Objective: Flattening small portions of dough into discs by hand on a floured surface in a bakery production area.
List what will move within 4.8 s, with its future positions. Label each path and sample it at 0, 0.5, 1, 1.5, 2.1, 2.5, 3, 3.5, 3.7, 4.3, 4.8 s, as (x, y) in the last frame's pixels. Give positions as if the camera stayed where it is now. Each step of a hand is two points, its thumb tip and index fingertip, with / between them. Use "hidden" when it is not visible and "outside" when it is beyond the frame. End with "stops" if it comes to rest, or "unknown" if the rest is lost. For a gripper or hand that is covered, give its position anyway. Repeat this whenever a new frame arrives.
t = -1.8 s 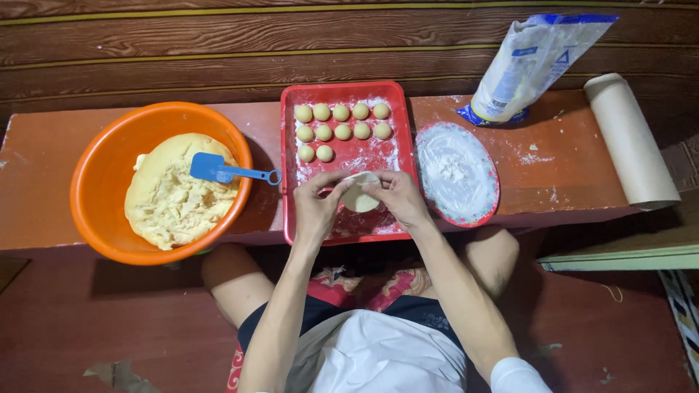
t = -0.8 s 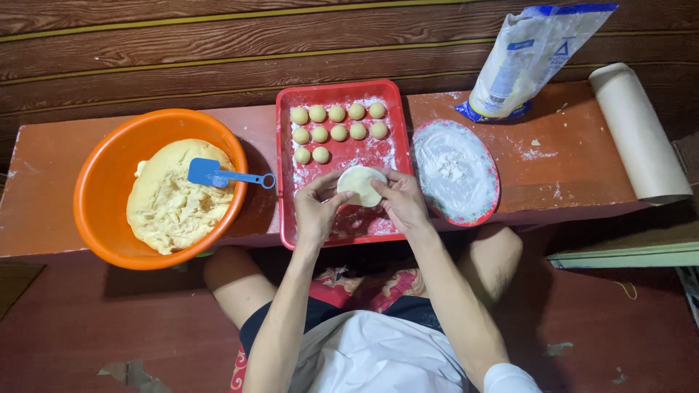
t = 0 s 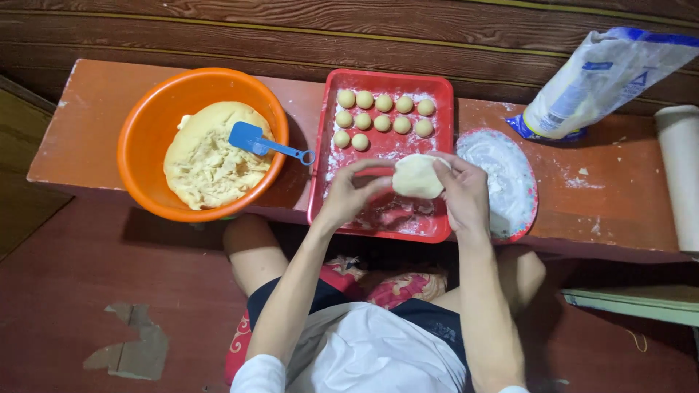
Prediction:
small pale yellow dough piece: (418, 176) (372, 191) (367, 184) (364, 184) (366, 184) (363, 183) (362, 182) (362, 183) (363, 185) stops
left hand: (395, 185)/(393, 162) (313, 163)/(370, 139) (314, 163)/(373, 144) (307, 156)/(365, 139) (303, 155)/(368, 135) (305, 169)/(355, 137) (303, 174)/(353, 138) (306, 170)/(357, 137) (309, 169)/(364, 137) (311, 169)/(364, 137) (319, 165)/(369, 138)
right hand: (435, 160)/(434, 152) (385, 171)/(379, 164) (383, 198)/(372, 190) (366, 207)/(363, 200) (360, 217)/(358, 194) (378, 199)/(400, 171) (379, 194)/(387, 169) (362, 198)/(379, 170) (382, 186)/(395, 155) (380, 185)/(385, 161) (377, 182)/(374, 172)

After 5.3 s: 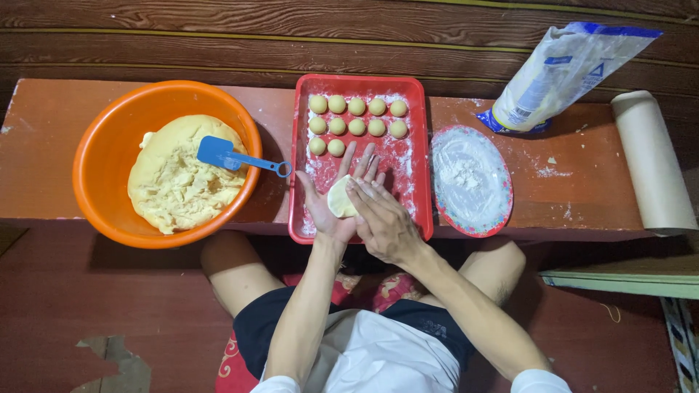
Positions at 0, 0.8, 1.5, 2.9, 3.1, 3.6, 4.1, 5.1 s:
small pale yellow dough piece: (345, 198) (355, 206) (341, 195) (348, 192) (350, 191) (353, 195) (354, 192) (338, 182)
left hand: (286, 169)/(353, 143) (303, 169)/(367, 158) (291, 183)/(336, 149) (286, 180)/(335, 143) (285, 180)/(335, 143) (287, 181)/(337, 144) (286, 180)/(340, 144) (286, 174)/(332, 135)
right hand: (355, 213)/(344, 186) (359, 200)/(348, 188) (328, 200)/(349, 200) (341, 211)/(348, 209) (347, 209)/(356, 209) (351, 205)/(344, 199) (351, 204)/(347, 194) (344, 198)/(350, 167)

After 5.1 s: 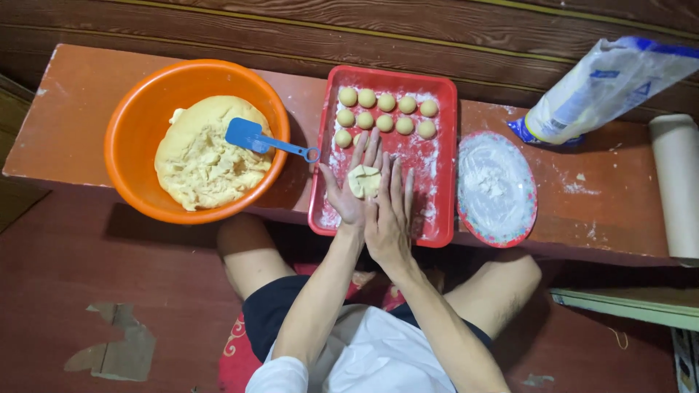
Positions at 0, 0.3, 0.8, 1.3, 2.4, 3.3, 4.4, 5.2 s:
small pale yellow dough piece: (364, 181) (366, 183) (372, 188) (371, 188) (386, 196) (378, 196) (378, 194) (381, 191)
left hand: (314, 167)/(362, 133) (323, 166)/(372, 137) (321, 157)/(384, 143) (344, 157)/(380, 142) (340, 157)/(411, 161) (340, 159)/(402, 162) (323, 170)/(378, 143) (327, 163)/(392, 149)
right hand: (368, 198)/(378, 168) (369, 197)/(380, 169) (389, 186)/(391, 164) (382, 189)/(381, 182) (397, 178)/(390, 165) (383, 212)/(381, 188) (362, 207)/(386, 208) (380, 190)/(400, 183)

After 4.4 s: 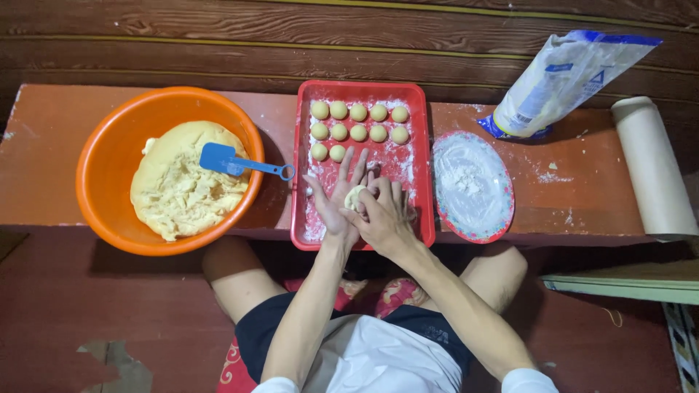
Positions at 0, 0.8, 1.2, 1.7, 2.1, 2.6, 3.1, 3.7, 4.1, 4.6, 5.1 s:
left hand: (298, 181)/(351, 149) (303, 173)/(365, 153) (312, 171)/(377, 163) (312, 170)/(375, 154) (307, 175)/(351, 152) (326, 170)/(355, 154) (323, 174)/(354, 157) (317, 180)/(371, 166) (313, 181)/(374, 173) (317, 183)/(382, 173) (308, 196)/(355, 165)
right hand: (342, 213)/(366, 211) (358, 194)/(377, 186) (368, 215)/(363, 205) (356, 204)/(377, 174) (360, 196)/(360, 180) (357, 199)/(365, 182) (355, 205)/(352, 193) (357, 222)/(349, 201) (358, 223)/(355, 199) (357, 213)/(374, 163) (347, 204)/(367, 211)

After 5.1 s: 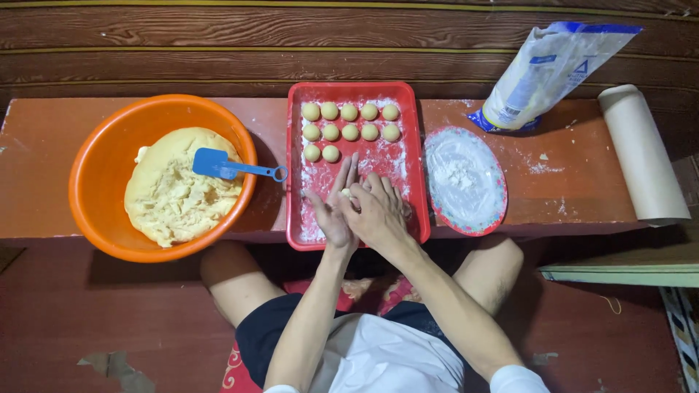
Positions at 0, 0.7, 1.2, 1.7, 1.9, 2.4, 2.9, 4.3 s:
left hand: (301, 194)/(346, 161) (297, 187)/(354, 162) (300, 184)/(356, 161) (309, 182)/(364, 169) (307, 182)/(363, 168) (308, 179)/(353, 158) (309, 182)/(353, 160) (322, 176)/(368, 170)
right hand: (340, 200)/(361, 207) (341, 214)/(365, 210) (339, 207)/(367, 183) (350, 204)/(349, 195) (353, 211)/(347, 200) (361, 211)/(357, 188) (353, 221)/(343, 201) (352, 200)/(347, 189)

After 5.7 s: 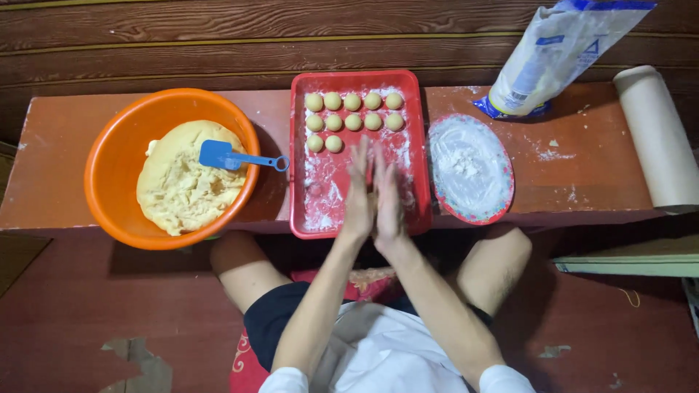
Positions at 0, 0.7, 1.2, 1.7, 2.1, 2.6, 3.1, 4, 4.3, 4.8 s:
small pale yellow dough piece: hidden hidden hidden (361, 210) hidden hidden hidden (361, 226) (353, 217) (341, 203)
left hand: (324, 166)/(365, 145) (325, 191)/(368, 163) (319, 195)/(360, 163) (320, 195)/(365, 168) (278, 183)/(343, 155) (312, 217)/(355, 200) (306, 192)/(366, 168) (322, 202)/(371, 169) (278, 187)/(332, 147) (311, 171)/(346, 160)
right hand: (390, 164)/(376, 138) (358, 182)/(347, 131) (372, 178)/(358, 130) (357, 205)/(341, 143) (308, 236)/(309, 178) (299, 267)/(277, 195) (350, 212)/(342, 151) (354, 218)/(354, 155) (318, 271)/(305, 207) (345, 214)/(342, 182)

